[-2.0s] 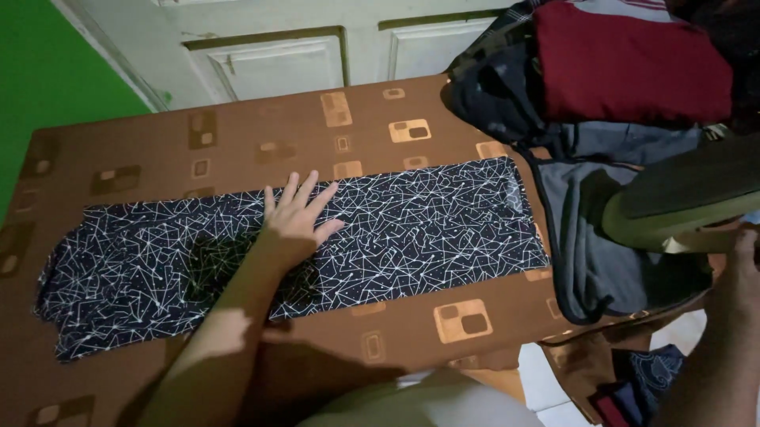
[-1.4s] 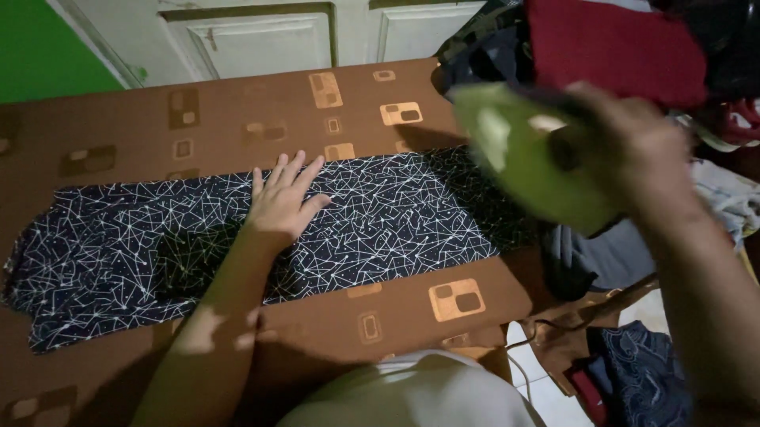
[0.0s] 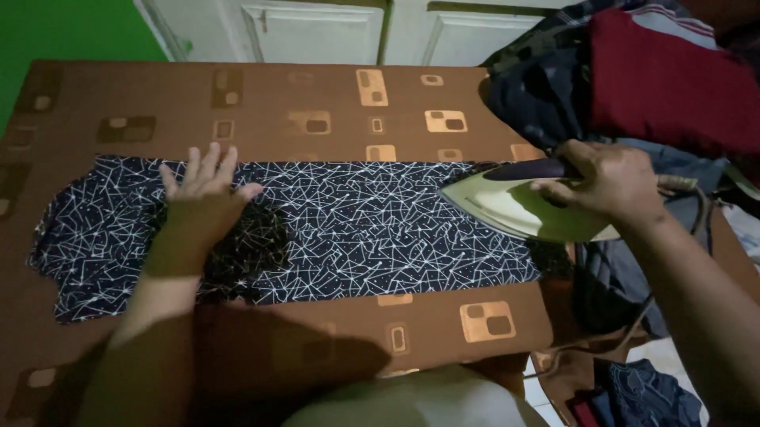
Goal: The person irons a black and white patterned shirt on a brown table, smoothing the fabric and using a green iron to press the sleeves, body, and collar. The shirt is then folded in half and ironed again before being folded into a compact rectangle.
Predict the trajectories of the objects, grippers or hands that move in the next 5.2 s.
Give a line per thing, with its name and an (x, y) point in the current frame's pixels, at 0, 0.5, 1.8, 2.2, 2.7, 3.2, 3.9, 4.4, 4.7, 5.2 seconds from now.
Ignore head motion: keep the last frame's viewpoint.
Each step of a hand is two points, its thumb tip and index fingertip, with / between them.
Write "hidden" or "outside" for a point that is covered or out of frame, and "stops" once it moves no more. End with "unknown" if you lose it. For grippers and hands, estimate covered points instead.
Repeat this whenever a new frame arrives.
green clothes iron: (531, 202) (366, 178) (509, 193) (548, 218) (551, 219) (531, 205) (349, 188) (340, 184) (343, 181) (254, 153)
left hand: (260, 182)/(234, 147) (255, 180)/(229, 146) (254, 176)/(238, 143) (348, 233)/(350, 185) (352, 240)/(352, 190) (349, 236)/(350, 194) (256, 180)/(239, 153) (230, 161)/(204, 136) (202, 181)/(163, 144) (154, 195)/(120, 178)
right hand: (533, 188)/(558, 157) (355, 163)/(373, 130) (531, 157)/(540, 152) (545, 181)/(593, 185) (551, 187)/(593, 180) (525, 185)/(566, 173) (342, 177)/(364, 146) (330, 163)/(347, 145) (329, 166)/(347, 136) (235, 134)/(255, 110)

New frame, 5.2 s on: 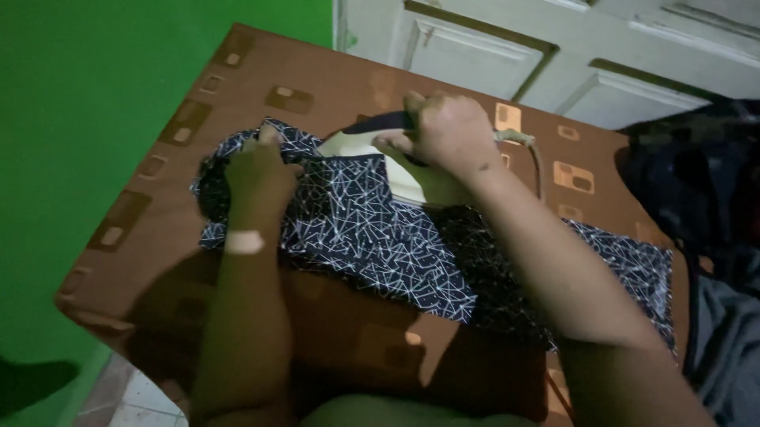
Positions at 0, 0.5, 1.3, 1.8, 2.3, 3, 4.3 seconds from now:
green clothes iron: (401, 160) (383, 151) (437, 183) (504, 267) (502, 279) (582, 250) (543, 269)
left hand: (301, 170)/(282, 147) (297, 168)/(274, 147) (305, 163)/(278, 149) (377, 188)/(371, 156) (393, 198)/(397, 167) (412, 214)/(402, 167) (413, 224)/(419, 190)
right hand: (391, 139)/(417, 124) (371, 141)/(400, 115) (421, 165)/(442, 143) (506, 262)/(527, 230) (500, 278)/(533, 253) (589, 230)/(624, 210) (534, 266)/(569, 241)

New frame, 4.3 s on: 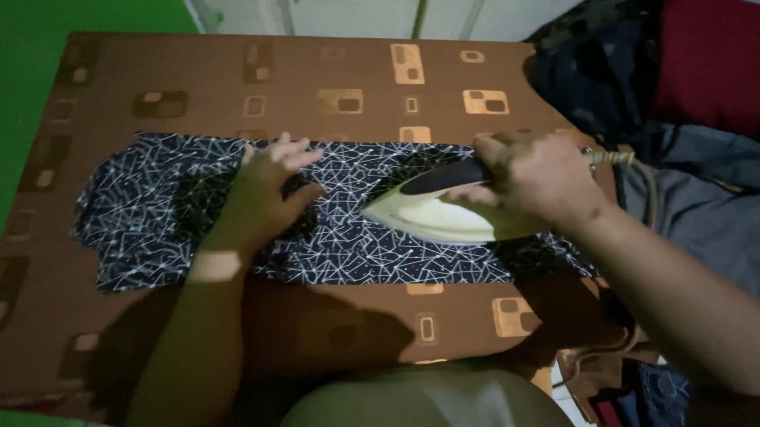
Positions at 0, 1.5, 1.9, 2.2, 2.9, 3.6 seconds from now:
green clothes iron: (457, 204) outside outside outside stops
black and white patterned shirt: (338, 213) (338, 213) (338, 213) (338, 213) (351, 210) (313, 215)
left hand: (328, 192)/(325, 155) (388, 243)/(398, 190) (393, 244)/(397, 199) (459, 251)/(469, 213) (515, 227)/(521, 198) (401, 204)/(374, 170)
right hand: (455, 202)/(484, 167) outside outside (685, 263)/(718, 253) (567, 211)/(589, 203) (473, 176)/(474, 150)

